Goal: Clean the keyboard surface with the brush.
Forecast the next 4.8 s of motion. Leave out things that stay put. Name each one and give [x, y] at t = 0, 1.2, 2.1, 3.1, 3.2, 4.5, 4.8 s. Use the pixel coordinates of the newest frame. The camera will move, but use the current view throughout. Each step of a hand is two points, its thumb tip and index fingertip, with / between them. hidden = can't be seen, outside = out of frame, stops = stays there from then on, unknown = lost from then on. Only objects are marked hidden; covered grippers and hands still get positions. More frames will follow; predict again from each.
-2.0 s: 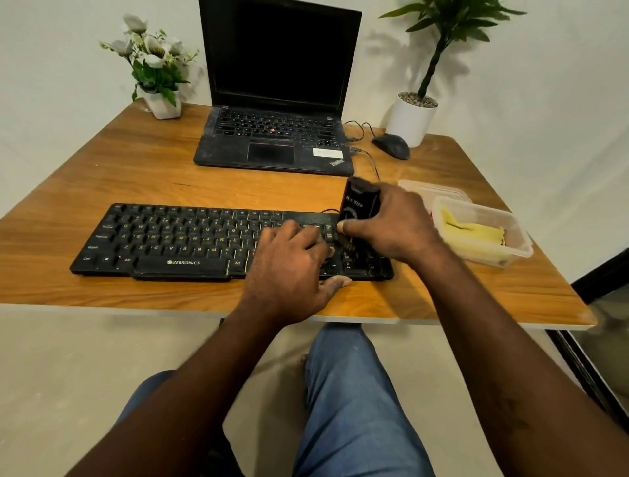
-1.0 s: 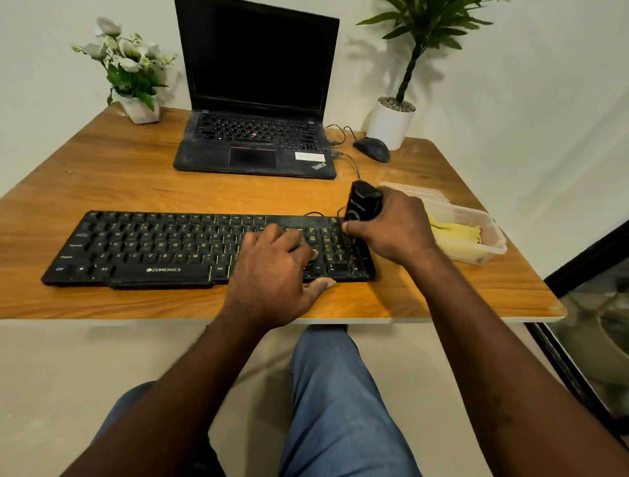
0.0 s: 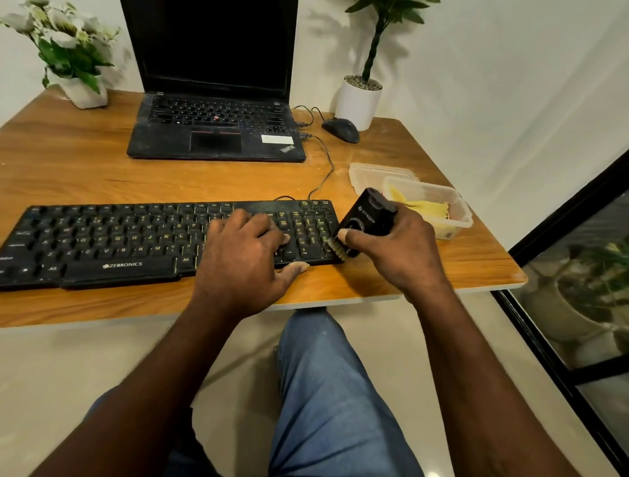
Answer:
black cleaning brush: [363, 222] [301, 179] [306, 192] [340, 223] [349, 239] [372, 248] [344, 258]
right hand: [341, 232]/[363, 210] [287, 192]/[306, 171] [286, 204]/[305, 179] [320, 235]/[338, 207] [327, 253]/[342, 225] [346, 250]/[370, 237] [318, 266]/[336, 249]

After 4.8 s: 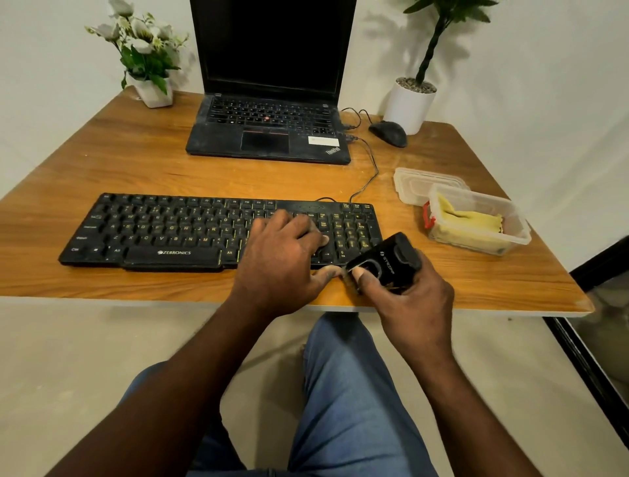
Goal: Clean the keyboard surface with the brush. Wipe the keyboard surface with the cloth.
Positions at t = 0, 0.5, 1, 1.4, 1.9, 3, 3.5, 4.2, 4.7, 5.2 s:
black cleaning brush: [383, 266] [406, 245] [432, 256] [431, 262] [428, 267] [437, 268] [437, 268] [437, 268] hidden hidden
yellow cloth: [470, 220] [470, 220] [470, 220] [470, 220] [470, 220] [443, 208] [444, 165] [207, 282] [139, 175] [95, 198]
left hand: [338, 267]/[319, 237] [340, 267]/[320, 237] [339, 267]/[319, 236] [341, 266]/[320, 238] [341, 268]/[326, 241] [458, 249]/[440, 237] [420, 204]/[411, 195] [155, 261]/[173, 257] [84, 278]/[52, 250] [117, 308]/[58, 254]
right hand: [357, 271]/[378, 255] [389, 247]/[399, 234] [422, 251]/[454, 232] [420, 255]/[451, 250] [430, 256]/[450, 265] [465, 208]/[468, 201] [482, 124]/[478, 132] [214, 226]/[198, 219] [127, 153]/[122, 154] [110, 201]/[80, 194]

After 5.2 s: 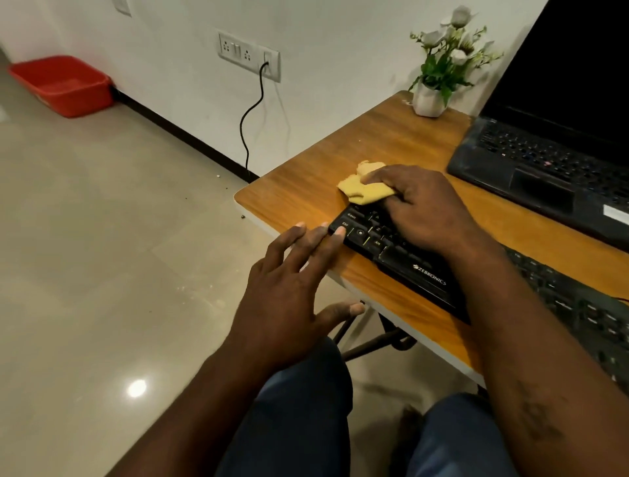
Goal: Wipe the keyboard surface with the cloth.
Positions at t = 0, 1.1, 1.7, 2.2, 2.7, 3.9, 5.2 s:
yellow cloth: [366, 185] [346, 197] [357, 189] [333, 207] [383, 178] [396, 177] [324, 243]
black external keyboard: [486, 283] [486, 283] [486, 283] [486, 283] [486, 283] [486, 283] [501, 312]
left hand: [363, 302]/[338, 226] [356, 305]/[341, 223] [355, 302]/[339, 222] [354, 299]/[337, 224] [353, 298]/[338, 219] [344, 288]/[339, 216] [307, 266]/[316, 232]
right hand: [386, 196]/[365, 178] [367, 206]/[342, 190] [372, 198]/[354, 180] [348, 226]/[326, 212] [393, 181]/[383, 172] [401, 182]/[398, 191] [336, 283]/[314, 253]

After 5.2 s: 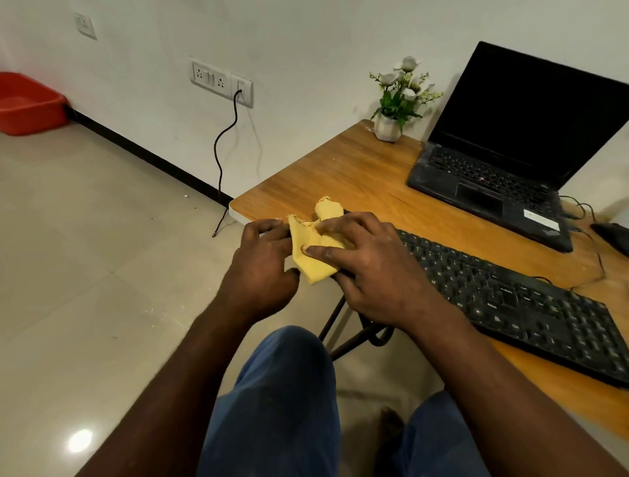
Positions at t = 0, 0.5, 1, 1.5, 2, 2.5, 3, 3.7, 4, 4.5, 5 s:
yellow cloth: [316, 241] [370, 266] [369, 261] [342, 234] [344, 212] [336, 211] [340, 233] [389, 214] [343, 200] [378, 212] [430, 228]
left hand: [302, 263]/[308, 233] [305, 248]/[317, 224] [312, 241]/[320, 225] [307, 243]/[316, 232] [310, 240]/[317, 226] [311, 240]/[318, 224] [308, 241]/[316, 228] [310, 238]/[325, 217] stops
right hand: [331, 272]/[310, 249] [398, 297]/[370, 270] [394, 295]/[370, 267] [344, 257]/[333, 237] [348, 225]/[343, 205] [346, 214]/[342, 202] [335, 262]/[329, 234] [395, 212]/[391, 215] [350, 196]/[345, 202] [384, 209]/[379, 218] [437, 226]/[429, 226]

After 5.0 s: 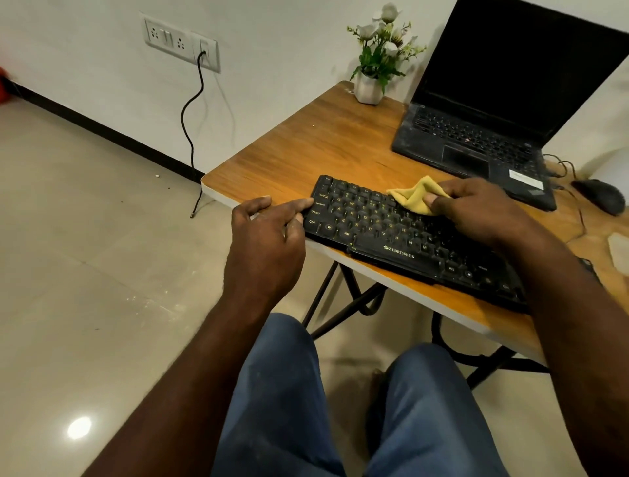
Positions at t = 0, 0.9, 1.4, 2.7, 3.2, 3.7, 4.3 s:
yellow cloth: [419, 195] [350, 198] [340, 210] [348, 183] [394, 195] [393, 197] [384, 240]
right hand: [426, 192]/[418, 192] [357, 225]/[344, 203] [338, 224]/[328, 204] [357, 179]/[350, 171] [401, 190]/[390, 188] [400, 197]/[394, 189] [398, 277]/[379, 252]

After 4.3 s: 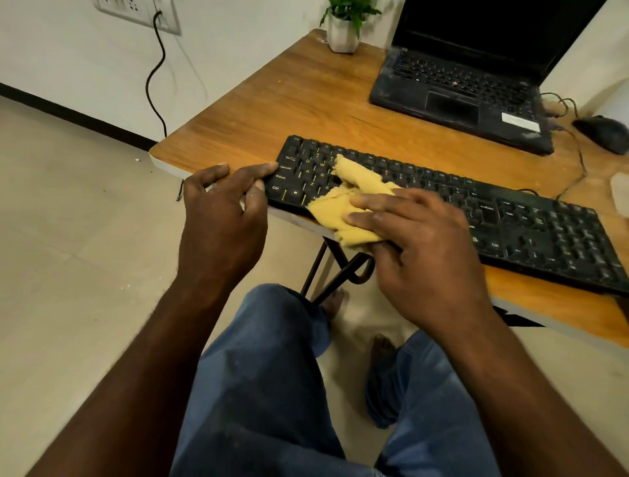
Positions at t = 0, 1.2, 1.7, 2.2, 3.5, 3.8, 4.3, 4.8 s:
yellow cloth: [352, 201] [443, 226] [438, 221] [442, 223] [489, 234] [516, 242] [554, 255] [586, 267]
left hand: [251, 181]/[272, 160] [254, 186]/[273, 164] [327, 244]/[331, 196] [364, 284]/[356, 205] [366, 288]/[370, 217] [358, 287]/[368, 219] [395, 293]/[411, 232] [409, 301]/[432, 235]
right hand: [370, 240]/[348, 214] [449, 270]/[434, 239] [433, 261]/[427, 231] [439, 263]/[430, 233] [476, 270]/[470, 242] [505, 282]/[500, 251] [530, 292]/[526, 260] [561, 291]/[559, 264]

